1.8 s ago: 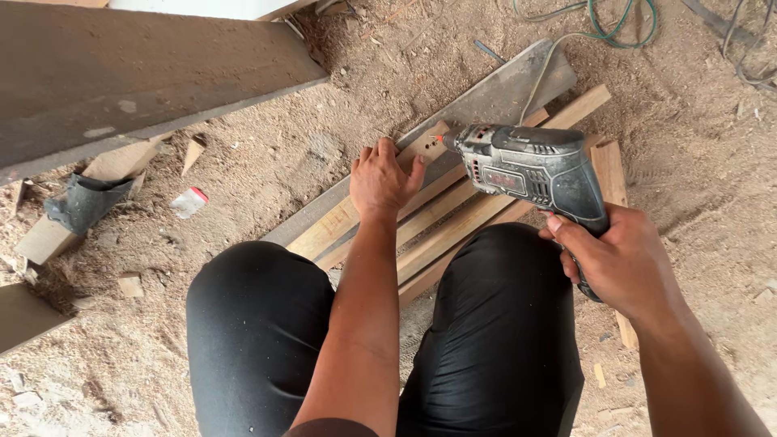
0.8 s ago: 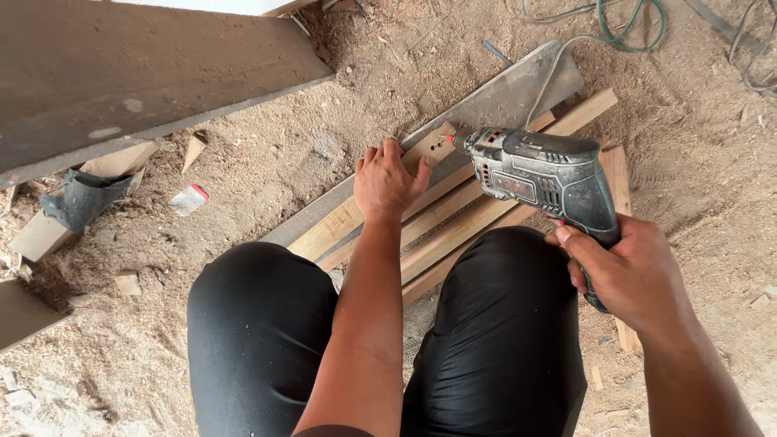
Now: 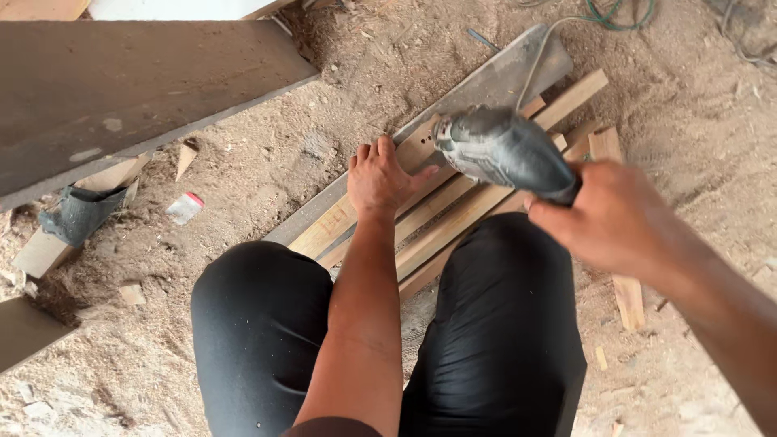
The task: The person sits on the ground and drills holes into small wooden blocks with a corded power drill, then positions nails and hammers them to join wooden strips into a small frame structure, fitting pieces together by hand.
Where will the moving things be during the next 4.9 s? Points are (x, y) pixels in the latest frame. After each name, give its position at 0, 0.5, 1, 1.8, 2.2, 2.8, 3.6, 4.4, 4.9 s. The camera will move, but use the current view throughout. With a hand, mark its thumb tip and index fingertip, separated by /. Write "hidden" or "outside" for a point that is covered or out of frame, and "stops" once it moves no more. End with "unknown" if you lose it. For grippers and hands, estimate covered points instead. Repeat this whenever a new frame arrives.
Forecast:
grey corded power drill: (504, 151) (518, 136) (513, 129) (504, 133) (499, 136) (476, 107) (451, 101) (439, 108) (479, 101)
wooden strip with drilled holes: (341, 215) (338, 217) (340, 217) (339, 215) (344, 219) (334, 217) (328, 218) (325, 225) (328, 218)
left hand: (453, 159)/(387, 127) (440, 156)/(390, 132) (443, 150)/(394, 134) (443, 150)/(393, 136) (445, 150)/(396, 138) (438, 134)/(390, 112) (423, 123)/(373, 113) (415, 135)/(366, 127) (409, 135)/(365, 131)
right hand: (538, 214)/(558, 224) (544, 193)/(565, 208) (540, 183)/(568, 211) (524, 180)/(548, 205) (519, 185)/(543, 199) (494, 153)/(524, 166) (472, 148)/(490, 145) (454, 147)/(484, 164) (522, 167)/(555, 184)

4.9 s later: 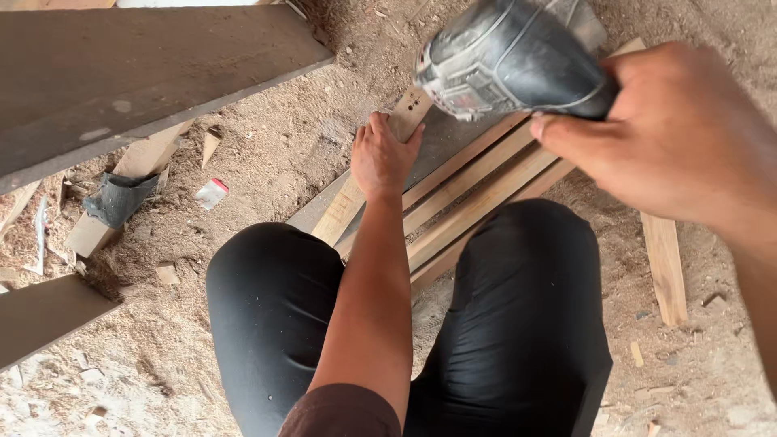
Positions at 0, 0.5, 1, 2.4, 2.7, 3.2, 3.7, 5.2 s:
grey corded power drill: (510, 63) (489, 91) (502, 86) hidden (465, 126) (473, 92) (475, 101) (491, 103)
left hand: (433, 112)/(386, 110) (430, 114)/(384, 110) (432, 112)/(384, 109) (436, 129)/(385, 115) (435, 123)/(387, 116) (436, 117)/(384, 112) (435, 124)/(387, 120) (403, 92)/(385, 114)
right hand: (561, 138)/(601, 157) (523, 148)/(552, 163) (525, 134)/(549, 152) (455, 134)/(482, 170) (475, 141)/(519, 165) (502, 148)/(533, 150) (510, 149)/(539, 164) (509, 157)/(519, 158)

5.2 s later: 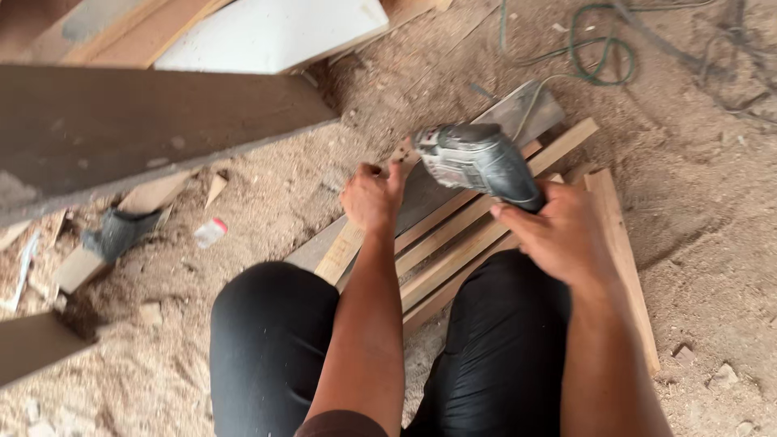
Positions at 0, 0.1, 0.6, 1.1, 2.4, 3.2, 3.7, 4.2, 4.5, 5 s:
grey corded power drill: (480, 161) (486, 166) (486, 176) (480, 176) (477, 173) (461, 192) (466, 184) (407, 208) (432, 171) (426, 182)
left hand: (398, 151)/(380, 170) (397, 152)/(379, 168) (394, 155)/(381, 169) (396, 152)/(383, 180) (394, 159)/(381, 178) (394, 158)/(380, 177) (393, 159)/(376, 173) (381, 167)/(373, 161) (411, 176)/(374, 164) (411, 181)/(373, 162)
right hand: (498, 208)/(505, 210) (506, 214)/(518, 222) (503, 221)/(509, 231) (497, 221)/(511, 238) (493, 220)/(502, 229) (481, 245)/(494, 232) (489, 233)/(506, 240) (432, 252)/(459, 243) (469, 211)/(493, 210) (469, 215)/(496, 207)

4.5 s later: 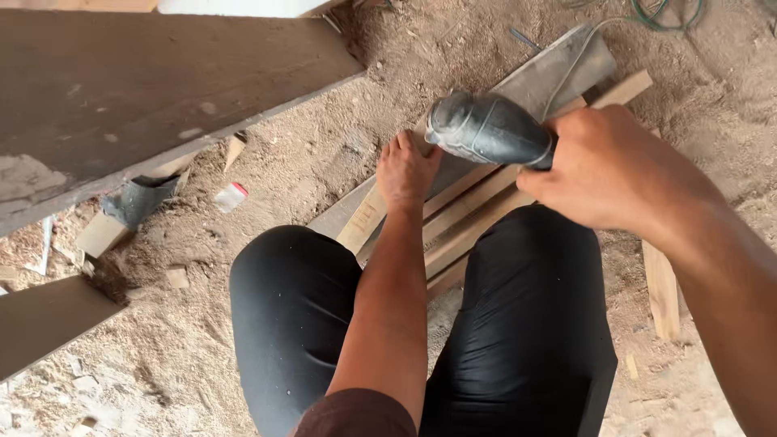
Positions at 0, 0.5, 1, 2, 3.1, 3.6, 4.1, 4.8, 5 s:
grey corded power drill: (488, 130) (478, 142) (473, 126) (460, 143) (463, 142) (453, 139) (581, 82) (558, 136) (558, 136)
left hand: (450, 133)/(410, 120) (450, 139)/(409, 118) (449, 132)/(409, 123) (451, 133)/(410, 115) (434, 133)/(405, 109) (442, 134)/(408, 122) (452, 127)/(422, 116) (449, 139)/(404, 103) (440, 144)/(391, 133)
right hand: (529, 175)/(555, 174) (527, 179)/(557, 170) (521, 165)/(561, 155) (502, 191)/(539, 181) (490, 183)/(527, 171) (499, 179)/(528, 172) (588, 138)/(618, 96) (558, 167)/(618, 89) (608, 187)/(709, 150)

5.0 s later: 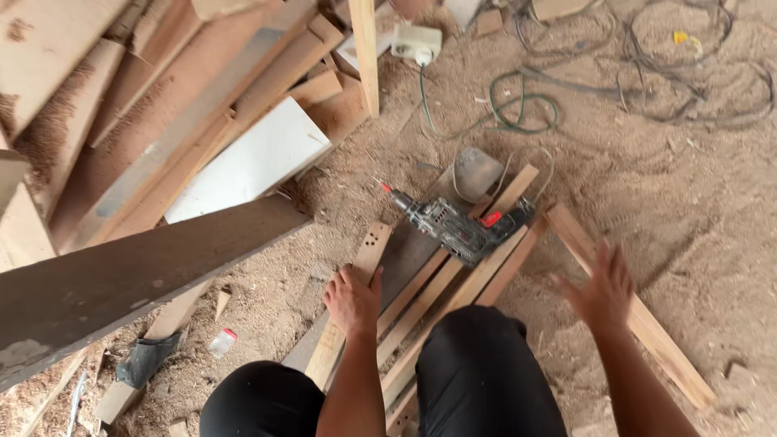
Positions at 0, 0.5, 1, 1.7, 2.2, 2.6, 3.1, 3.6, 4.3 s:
wooden strip with drilled holes: (330, 340) (306, 319) (217, 338) outside hidden outside outside outside outside
plain reddish wooden strip: (639, 316) (626, 318) (562, 234) (447, 383) outside outside (281, 400) (319, 425) (324, 411)
left hand: (385, 260)/(343, 261) (366, 230)/(323, 199) (140, 209)/(325, 206) outside unknown
right hand: (537, 262)/(603, 211) (549, 282)/(586, 242) (557, 278)/(588, 208) (401, 401)/(423, 295) outside outside/(109, 376) (218, 404)/(202, 369) (227, 374)/(217, 366) (245, 348)/(255, 345)

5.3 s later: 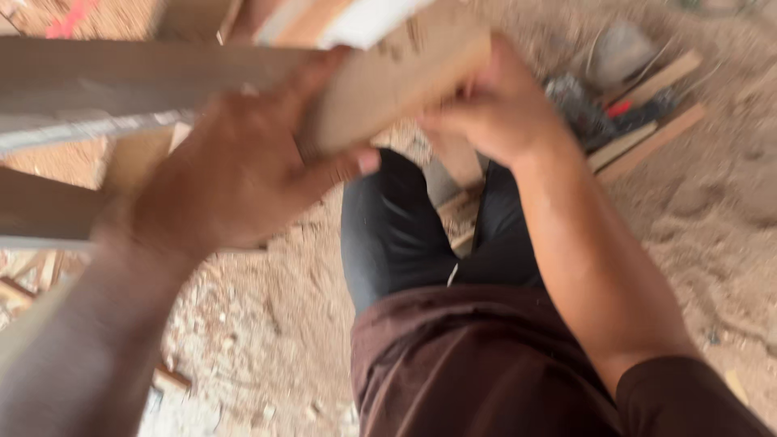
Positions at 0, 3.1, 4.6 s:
wooden strip with drilled holes: (334, 121) (203, 313) (262, 293)
plain reddish wooden strip: (452, 148) (448, 213) hidden
left hand: (380, 160)/(349, 44) (401, 242)/(369, 144) (458, 242)/(435, 133)

